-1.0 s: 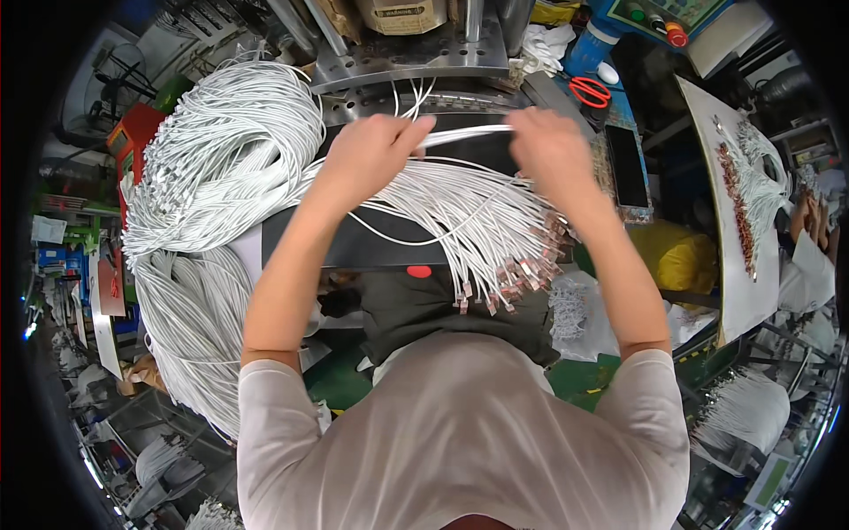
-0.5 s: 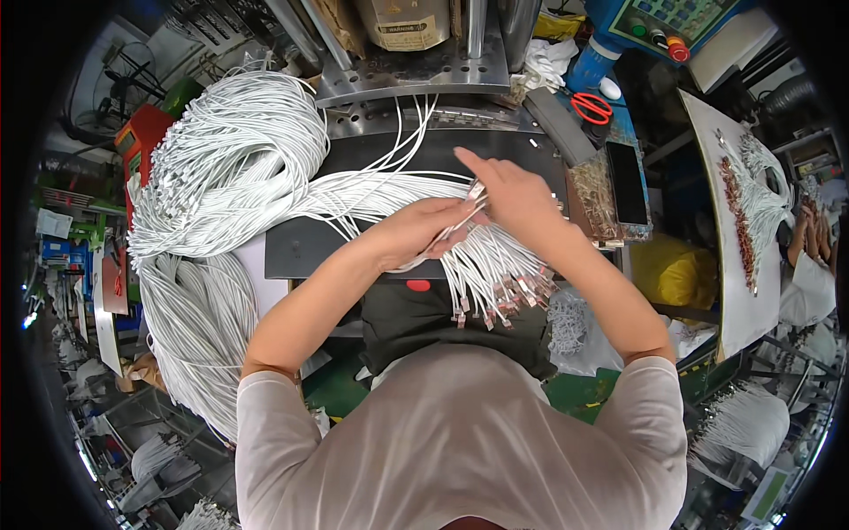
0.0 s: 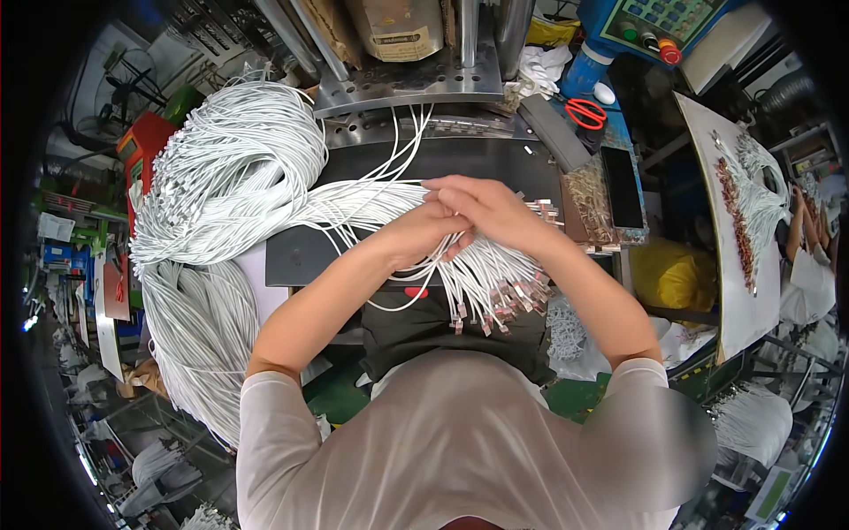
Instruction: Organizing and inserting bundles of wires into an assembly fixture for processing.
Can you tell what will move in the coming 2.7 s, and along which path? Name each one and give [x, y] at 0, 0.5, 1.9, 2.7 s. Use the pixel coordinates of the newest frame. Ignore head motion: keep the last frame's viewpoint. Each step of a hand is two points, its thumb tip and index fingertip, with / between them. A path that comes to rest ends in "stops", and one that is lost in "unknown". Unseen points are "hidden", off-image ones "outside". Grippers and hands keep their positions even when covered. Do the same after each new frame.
few white cables with connectors: [438, 254] [437, 196] [446, 202] [443, 204]
metal fixture bar: [462, 127] [456, 126] [463, 145] [467, 151]
left hand: [475, 212]/[485, 227] [445, 135]/[457, 141] [478, 170]/[477, 178] [483, 172]/[482, 184]
right hand: [461, 178]/[442, 175] [482, 149]/[478, 129] [486, 148]/[477, 144] [488, 160]/[480, 151]

